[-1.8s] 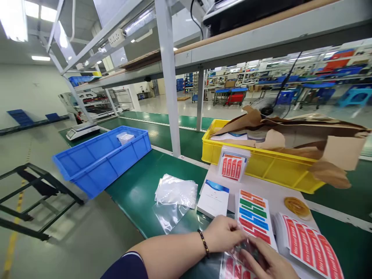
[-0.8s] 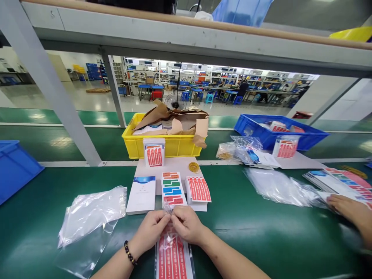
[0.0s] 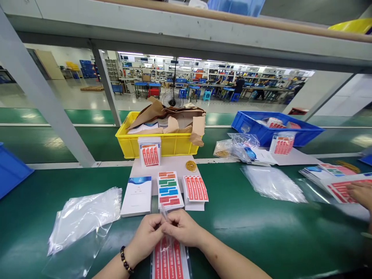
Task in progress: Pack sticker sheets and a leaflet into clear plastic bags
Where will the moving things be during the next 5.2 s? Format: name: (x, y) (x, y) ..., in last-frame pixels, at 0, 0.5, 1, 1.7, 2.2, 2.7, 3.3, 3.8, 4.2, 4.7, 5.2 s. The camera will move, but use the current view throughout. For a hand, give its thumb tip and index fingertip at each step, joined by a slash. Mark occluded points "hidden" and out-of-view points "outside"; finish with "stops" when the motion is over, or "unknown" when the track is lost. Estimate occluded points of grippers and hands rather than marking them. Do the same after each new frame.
clear plastic bag: (167, 239) (167, 239) (165, 239) (163, 247) (159, 262) (165, 261) (173, 260) (177, 256) (178, 253) (180, 257) (184, 252)
white and blue leaflet: (137, 195) (137, 195) (137, 195) (137, 195) (137, 195) (143, 192) (167, 239) (167, 237) (168, 237) (152, 242) hidden
multicolour sticker sheet: (169, 190) (169, 190) (169, 190) (169, 190) (169, 190) (169, 190) (169, 190) (167, 186) (169, 177) (168, 223) (167, 220)
left hand: (170, 223)/(162, 235) (166, 220)/(157, 230) (159, 211)/(158, 216) (167, 231)/(168, 233) (169, 248)/(170, 249) unknown
right hand: (163, 225)/(174, 231) (167, 215)/(174, 230) (172, 219)/(164, 218) (179, 233)/(181, 237) (145, 207)/(140, 203) (153, 194)/(147, 191) (176, 178)/(174, 175) (172, 173)/(174, 174) (178, 164)/(179, 166) (186, 192)/(184, 192) (199, 192)/(195, 190)

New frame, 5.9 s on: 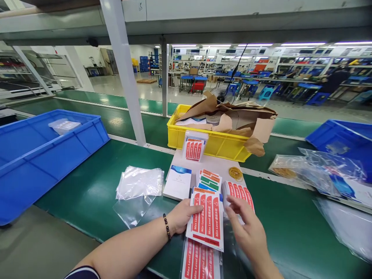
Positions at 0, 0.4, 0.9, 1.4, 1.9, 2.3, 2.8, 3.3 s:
clear plastic bag: (224, 256) (209, 254) (193, 254) (200, 246) (205, 245) (203, 249) stops
red sticker sheet: (206, 218) (230, 197) (216, 213) (200, 252) (205, 249) (203, 254) stops
left hand: (204, 209)/(209, 208) (207, 226)/(209, 228) (207, 220)/(207, 221) (207, 212)/(206, 214) (206, 212)/(202, 214) (206, 216)/(205, 219) (197, 201)/(200, 195) (155, 200)/(147, 203)
right hand: (224, 213)/(221, 201) (242, 198)/(240, 194) (230, 204)/(228, 194) (213, 226)/(208, 226) (216, 217)/(211, 207) (209, 216)/(212, 224) (220, 207)/(219, 199) (225, 211)/(223, 208)

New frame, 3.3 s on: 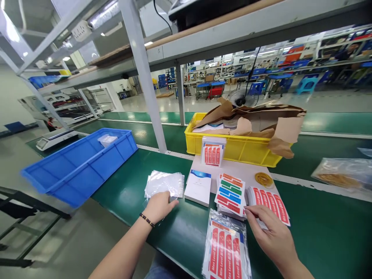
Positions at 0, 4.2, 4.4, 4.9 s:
clear plastic bag: (164, 186) (219, 228) (231, 235) (224, 238)
left hand: (177, 200)/(170, 203) (214, 208)/(208, 217) (223, 210)/(224, 209) (223, 233)/(222, 238)
right hand: (248, 215)/(245, 211) (220, 226)/(220, 217) (230, 221)/(224, 221) (231, 205)/(225, 208)

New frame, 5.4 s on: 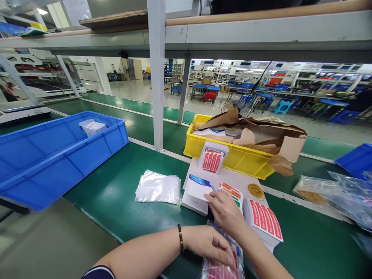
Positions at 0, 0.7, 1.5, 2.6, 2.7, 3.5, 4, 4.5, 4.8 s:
clear plastic bag: (224, 256) (256, 271) (251, 269) (259, 270) (263, 278) (239, 263) (227, 256) (231, 262) (231, 265)
white and blue leaflet: (199, 191) (227, 237) (224, 247) (201, 253) hidden hidden hidden hidden hidden
multicolour sticker sheet: (232, 195) (230, 195) (249, 191) (227, 249) (226, 254) hidden hidden hidden hidden
red sticker sheet: (266, 220) (266, 220) (266, 220) (266, 221) (266, 221) (220, 229) (243, 222) (247, 221) (246, 225)
left hand: (231, 263)/(238, 272) (224, 231)/(230, 224) (226, 240)/(231, 236) (225, 232)/(232, 232) (225, 233)/(234, 237) (222, 220)/(226, 218) (228, 243)/(229, 238) (227, 237)/(226, 238) (229, 240)/(230, 243)
right hand: (212, 203)/(205, 198) (238, 196)/(239, 188) (274, 189)/(267, 189) (271, 236)/(267, 227) (273, 234)/(266, 227) (233, 253)/(223, 247) (259, 220)/(254, 213) (265, 221)/(262, 211) (261, 222)/(260, 209)

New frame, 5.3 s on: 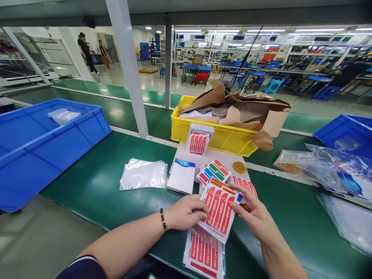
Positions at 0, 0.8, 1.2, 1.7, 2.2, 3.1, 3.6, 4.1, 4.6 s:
clear plastic bag: (206, 239) (198, 241) (209, 237) (205, 242) (205, 241) (205, 241) (205, 241) hidden hidden
red sticker sheet: (219, 209) (195, 247) (208, 242) (205, 247) (209, 253) stops
clear plastic bag: hidden hidden hidden hidden (144, 174) (144, 175) (176, 181) (202, 222) (201, 223)
left hand: (207, 216)/(210, 220) (206, 204)/(207, 206) (206, 205)/(203, 206) (208, 210)/(207, 213) (193, 186)/(198, 183) (153, 180)/(148, 180) (170, 186)/(169, 190) (211, 192)/(209, 203) (208, 204)/(206, 211)
right hand: (232, 201)/(230, 185) (216, 223)/(214, 229) (217, 212)/(212, 202) (209, 210)/(211, 216) (198, 231)/(192, 211) (203, 216)/(197, 206) (208, 208)/(198, 200) (210, 206)/(205, 196) (210, 204)/(212, 216)

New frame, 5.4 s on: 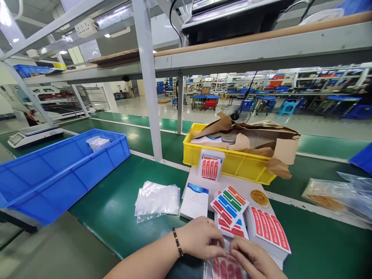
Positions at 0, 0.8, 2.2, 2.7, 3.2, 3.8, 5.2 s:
clear plastic bag: (221, 265) outside outside outside outside outside outside
white and blue leaflet: (195, 201) (195, 201) (226, 245) (209, 256) (255, 262) hidden hidden
multicolour sticker sheet: (230, 205) (230, 205) (233, 202) (228, 255) (223, 265) (222, 248) hidden
red sticker sheet: (270, 228) (270, 228) (270, 228) (270, 228) (265, 227) (265, 227) (260, 220)
left hand: (226, 254)/(224, 249) outside (224, 238)/(230, 233) (223, 229)/(234, 238) (222, 243)/(236, 250) (222, 232)/(228, 232) (219, 271)/(222, 278)
right hand: (232, 249)/(235, 261) (201, 217)/(197, 218) (248, 198)/(247, 199) (237, 228)/(233, 226) (265, 239)/(263, 227) (279, 238)/(267, 231) (275, 219)/(273, 213)

